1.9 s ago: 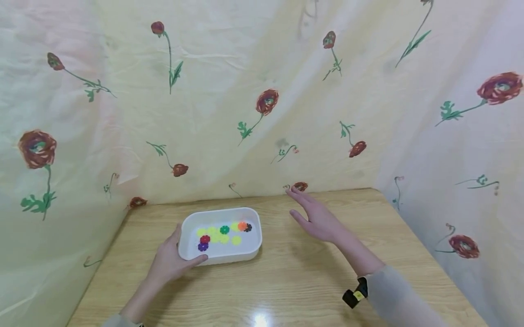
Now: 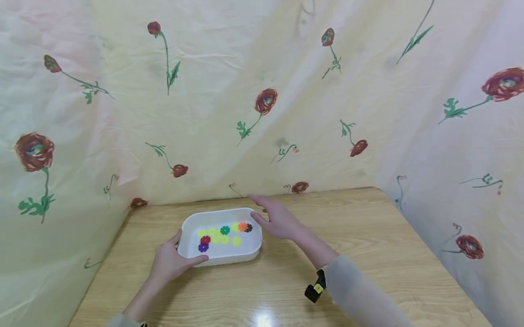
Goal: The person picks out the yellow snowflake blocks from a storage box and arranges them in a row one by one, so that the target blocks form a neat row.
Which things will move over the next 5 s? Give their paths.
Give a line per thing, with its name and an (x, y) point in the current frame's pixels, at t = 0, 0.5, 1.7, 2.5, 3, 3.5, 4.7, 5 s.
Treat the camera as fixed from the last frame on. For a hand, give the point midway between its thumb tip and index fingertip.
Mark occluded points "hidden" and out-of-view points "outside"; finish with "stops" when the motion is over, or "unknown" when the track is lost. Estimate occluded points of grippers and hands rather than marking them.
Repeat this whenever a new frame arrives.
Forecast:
yellow snowflake block: (237, 241) (237, 241) hidden (234, 240) (238, 218) (250, 201) (273, 213) (272, 219)
right hand: (257, 205) (247, 214) (237, 242) (243, 242) (244, 222) (255, 205) (280, 214) (280, 220)

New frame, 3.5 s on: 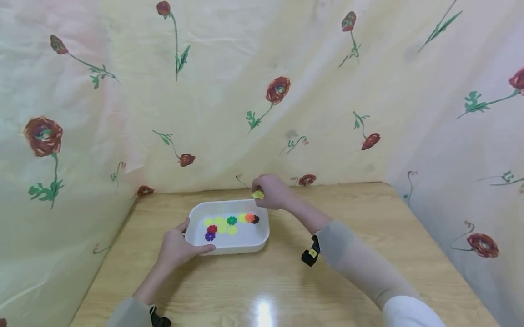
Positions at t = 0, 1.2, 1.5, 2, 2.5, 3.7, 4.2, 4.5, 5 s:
yellow snowflake block: (258, 194) (281, 207) (280, 212) (278, 218) stops
right hand: (263, 198) (287, 208) (287, 214) (285, 221) (285, 223) (278, 204) (259, 202) (247, 210) (239, 222)

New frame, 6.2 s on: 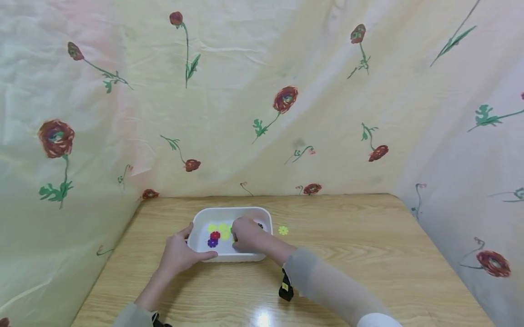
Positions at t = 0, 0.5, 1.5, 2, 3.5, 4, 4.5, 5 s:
yellow snowflake block: (236, 240) (236, 238) (276, 204) (292, 208) (294, 226) (293, 230) stops
right hand: (247, 245) (247, 242) (283, 208) (299, 211) (303, 229) (301, 234) (300, 228) (290, 211)

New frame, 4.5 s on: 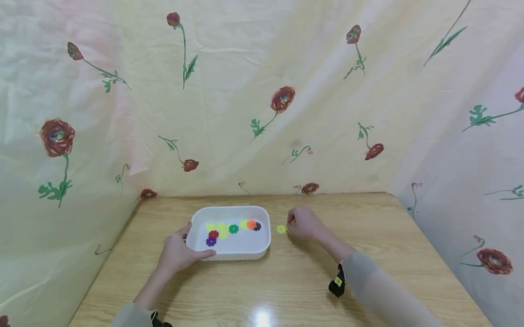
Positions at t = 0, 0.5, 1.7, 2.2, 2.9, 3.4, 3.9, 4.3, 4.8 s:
yellow snowflake block: (244, 224) (244, 224) (244, 224) (241, 228) (242, 223) (242, 220) (260, 205) (277, 204) (294, 212)
right hand: (298, 225) (288, 209) (249, 225) (248, 229) (249, 230) (248, 222) (264, 207) (282, 204) (299, 213)

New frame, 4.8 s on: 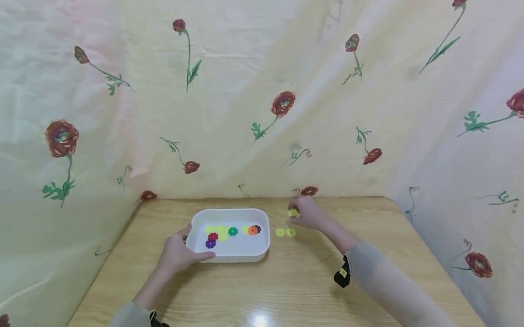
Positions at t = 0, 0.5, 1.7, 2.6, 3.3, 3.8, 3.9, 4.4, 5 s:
yellow snowflake block: (293, 213) (301, 224) (301, 227) stops
right hand: (298, 214) (308, 225) (306, 228) (254, 224) (250, 233) (250, 239) (251, 240) (249, 242) (254, 225)

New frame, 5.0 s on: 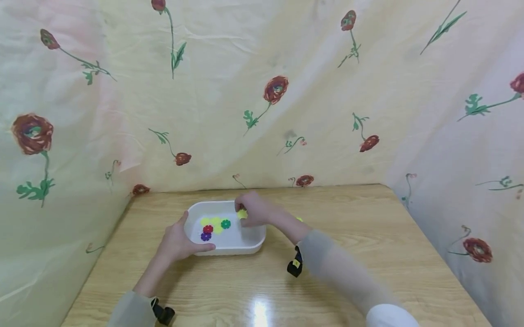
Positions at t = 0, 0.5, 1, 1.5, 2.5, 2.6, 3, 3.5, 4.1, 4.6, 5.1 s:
yellow snowflake block: (242, 214) (261, 205) (289, 201) (310, 205) (311, 218) (310, 220) stops
right hand: (248, 218) (265, 208) (296, 203) (315, 207) (319, 220) (319, 221) (316, 223) (315, 223) (314, 216) (306, 198) (290, 192)

